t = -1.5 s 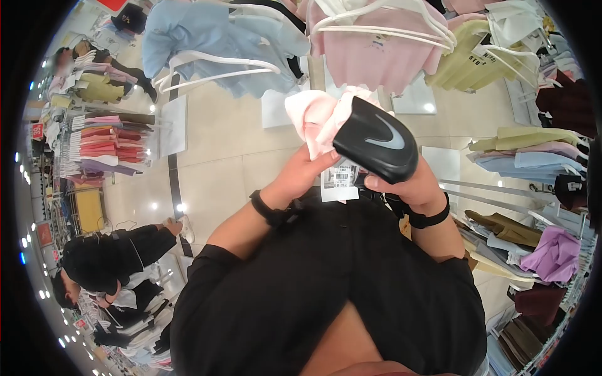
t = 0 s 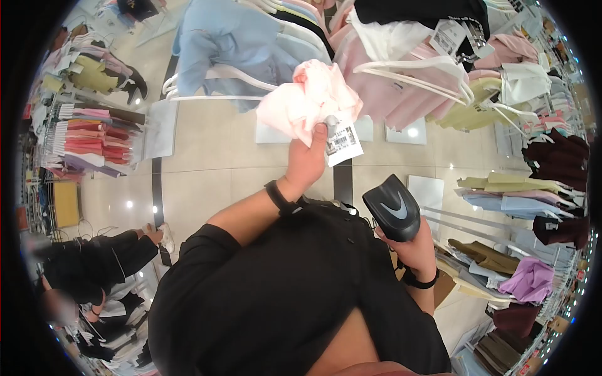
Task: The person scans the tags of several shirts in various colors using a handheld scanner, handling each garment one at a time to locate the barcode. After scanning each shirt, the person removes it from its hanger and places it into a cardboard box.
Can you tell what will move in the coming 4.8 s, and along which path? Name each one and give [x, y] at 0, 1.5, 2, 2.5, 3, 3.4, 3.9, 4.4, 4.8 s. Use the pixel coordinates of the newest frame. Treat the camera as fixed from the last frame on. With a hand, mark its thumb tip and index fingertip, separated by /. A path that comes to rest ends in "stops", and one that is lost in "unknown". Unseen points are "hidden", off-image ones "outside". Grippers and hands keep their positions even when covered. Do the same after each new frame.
black handheld barcode scanner: [393, 207] [426, 203] [410, 189] [393, 229] [390, 247] [402, 239] [399, 269] [463, 269] [481, 297]
light pink shirt: [309, 102] [227, 29] [215, 41] [218, 36] [218, 36] [218, 36] [218, 36] hidden hidden
left hand: [322, 126]/[329, 121] [137, 61]/[157, 46] [159, 104]/[176, 95] [254, 218]/[250, 221] [276, 194]/[276, 195] [323, 186]/[318, 184] [320, 182]/[313, 180] [424, 168]/[419, 167] [390, 166]/[385, 163]
right hand: [379, 232]/[386, 217] [401, 219]/[408, 197] [396, 208]/[402, 202] [385, 235]/[387, 239] [383, 251]/[383, 256] [394, 243]/[393, 249] [391, 269]/[389, 275] [458, 267]/[454, 270] [477, 295]/[482, 302]

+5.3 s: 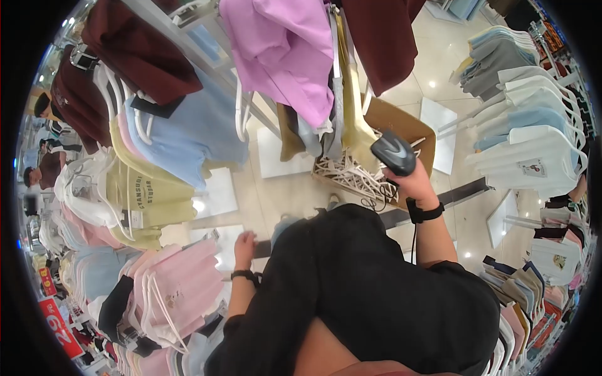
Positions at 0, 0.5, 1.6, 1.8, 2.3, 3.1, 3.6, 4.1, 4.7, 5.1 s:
black handheld barcode scanner: [394, 153] [365, 206] [377, 205] [355, 214] [367, 221] [379, 254] [370, 259] [383, 241] [385, 244] [380, 250]
pale yellow shirt: [357, 127] [344, 139] [346, 155] [340, 155] [345, 154] [336, 169] [346, 166] [345, 165] [335, 148] [336, 146]
left hand: [251, 233]/[253, 233] [348, 198]/[351, 178] [308, 213]/[308, 179] [318, 219]/[322, 188] [315, 231]/[321, 217] [328, 211]/[337, 206] [346, 221]/[360, 215] [355, 234]/[360, 218] [335, 196]/[334, 192] [335, 193]/[334, 188]
right hand: [384, 174]/[386, 152] [367, 225]/[355, 190] [347, 226]/[365, 185] [327, 235]/[347, 194] [339, 242]/[357, 207] [377, 268]/[374, 236] [368, 275]/[365, 243] [369, 265]/[374, 232] [378, 263]/[382, 251] [378, 273]/[380, 256]

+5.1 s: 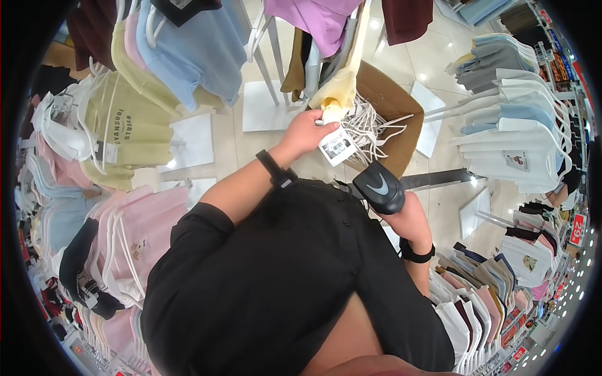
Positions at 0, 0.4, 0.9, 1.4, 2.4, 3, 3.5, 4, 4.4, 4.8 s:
black handheld barcode scanner: [380, 187] [381, 190] [384, 188] [390, 206] [393, 187] [347, 187] [232, 147] [175, 88] [189, 81] [215, 69]
pale yellow shirt: [340, 87] [339, 88] [340, 91] [349, 74] stops
light blue shirt: [196, 55] [196, 55] [196, 55] [196, 55] [196, 55] [196, 55] [196, 55] [196, 55] [196, 27] [203, 47]
left hand: [337, 125]/[334, 123] [337, 128]/[334, 125] [324, 140]/[320, 134] [277, 172]/[272, 174] [255, 236]/[257, 245] [224, 246]/[230, 251] [241, 275]/[250, 278] [229, 260]/[237, 262] [196, 236]/[203, 239] [194, 239]/[199, 243]
right hand: [377, 212]/[379, 195] [377, 212]/[380, 197] [379, 210]/[384, 191] [382, 215]/[384, 217] [386, 195]/[389, 199] [345, 198]/[349, 200] [240, 162]/[247, 157] [181, 103]/[176, 83] [190, 94]/[188, 73] [203, 85]/[211, 68]

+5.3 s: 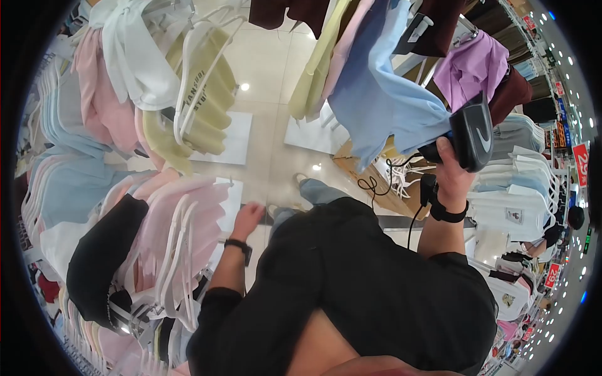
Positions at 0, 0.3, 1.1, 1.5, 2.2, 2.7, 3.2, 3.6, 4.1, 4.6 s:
black handheld barcode scanner: [471, 133] [456, 144] [433, 153] [432, 178] [454, 145] [450, 152] [462, 143] [472, 140] [482, 164] [491, 136]
light blue shirt: [390, 103] [383, 110] [367, 114] [372, 105] [391, 98] [387, 92] [392, 102] [402, 106] [379, 118] [382, 114]
left hand: [263, 207]/[260, 210] [328, 182]/[318, 165] [362, 140]/[362, 127] [382, 129]/[375, 112] [417, 167]/[413, 142] [428, 158]/[427, 141] [377, 149]/[374, 149] [376, 158]/[367, 139] [373, 143]/[375, 139] [334, 122]/[336, 124]
right hand: [437, 141]/[451, 122] [419, 165]/[434, 129] [433, 170]/[429, 147] [434, 185]/[425, 168] [444, 169]/[437, 142] [440, 175]/[433, 143] [453, 167]/[445, 137] [463, 167]/[454, 138] [464, 184]/[462, 156] [481, 153]/[478, 130]

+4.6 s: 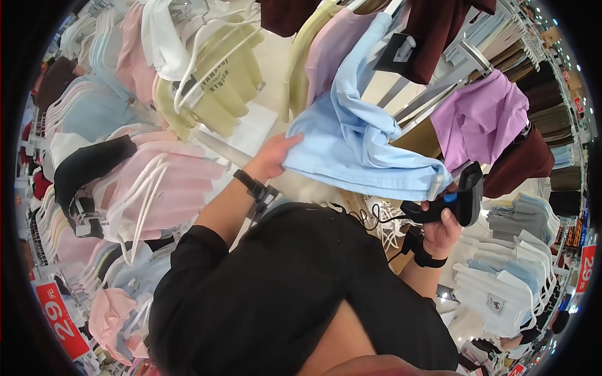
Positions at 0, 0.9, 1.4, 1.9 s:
black handheld barcode scanner: [467, 196] [395, 194] [403, 190] [409, 187]
light blue shirt: [356, 141] [343, 96] [325, 84] [310, 86]
left hand: [301, 134]/[309, 138] [309, 144]/[309, 142] [289, 143]/[288, 136] [276, 147]/[270, 145]
right hand: [444, 212]/[453, 184] [380, 218]/[382, 189] [387, 211]/[390, 193] [397, 207]/[404, 186]

